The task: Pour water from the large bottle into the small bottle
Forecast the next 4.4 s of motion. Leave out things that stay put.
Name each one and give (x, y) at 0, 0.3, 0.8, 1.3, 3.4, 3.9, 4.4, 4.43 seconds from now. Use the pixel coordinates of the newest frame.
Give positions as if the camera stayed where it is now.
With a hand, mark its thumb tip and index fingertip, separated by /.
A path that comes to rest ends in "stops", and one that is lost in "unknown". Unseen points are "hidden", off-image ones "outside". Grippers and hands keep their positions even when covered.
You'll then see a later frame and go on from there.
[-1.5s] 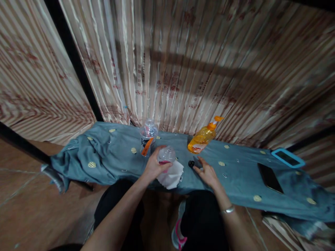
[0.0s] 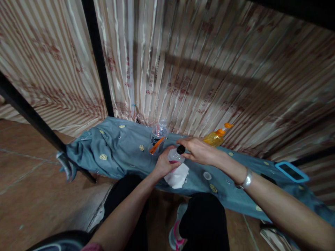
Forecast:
white tissue: (177, 176) (177, 176) (177, 176) (177, 176) (177, 176) (182, 175) (187, 156) (187, 156)

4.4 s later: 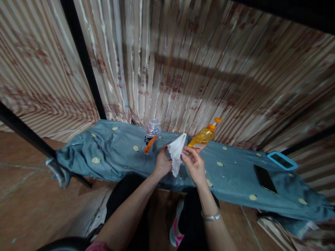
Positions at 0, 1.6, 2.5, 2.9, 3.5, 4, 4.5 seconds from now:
clear bottle with pink label: (169, 154) (173, 157) (179, 163) (180, 159) (181, 156) (177, 160) (183, 155)
white tissue: (177, 152) (181, 146) (185, 145) (188, 145) (191, 143) (185, 148) (186, 161)
left hand: (178, 158)/(172, 148) (181, 169)/(172, 146) (185, 179)/(176, 151) (182, 177)/(177, 151) (180, 166)/(177, 150) (178, 168)/(177, 150) (173, 169)/(178, 153)
right hand: (183, 154)/(183, 148) (177, 147)/(176, 144) (179, 147)/(180, 146) unknown

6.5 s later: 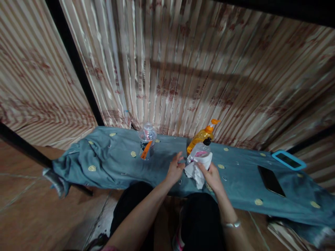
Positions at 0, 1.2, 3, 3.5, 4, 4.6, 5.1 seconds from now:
clear bottle with pink label: (199, 153) (183, 156) stops
white tissue: (198, 171) (175, 176) (172, 177) (172, 177) (164, 154) (155, 129) (158, 138)
clear bottle with orange and black label: (147, 142) (149, 140) (157, 153) (156, 152) (150, 149) (150, 148) (150, 151)
white bottle cap: hidden hidden (164, 148) (159, 143) (156, 140) (152, 137) (150, 138)
left hand: (184, 165)/(183, 152) (156, 146)/(138, 132) (157, 160)/(156, 143) (157, 159)/(155, 142) (154, 156)/(146, 139) (155, 156)/(146, 139) (154, 159)/(147, 142)
right hand: (196, 162)/(196, 158) (184, 174)/(187, 169) (165, 152)/(168, 147) unknown

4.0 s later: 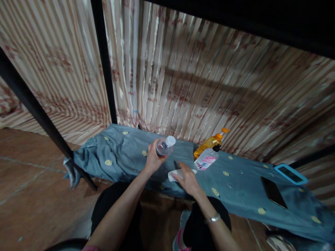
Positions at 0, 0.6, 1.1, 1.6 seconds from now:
white tissue: (177, 155) (170, 131) (172, 139) (174, 137)

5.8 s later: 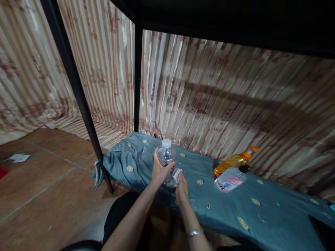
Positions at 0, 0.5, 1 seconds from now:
white tissue: (177, 175) (178, 158) (181, 162)
white bottle cap: (166, 144) (168, 145) (174, 145)
left hand: (174, 161)/(159, 148) (172, 165)/(161, 152) (174, 167)/(165, 153)
right hand: (179, 169)/(173, 169) (177, 156)/(174, 151) (182, 158)/(178, 152)

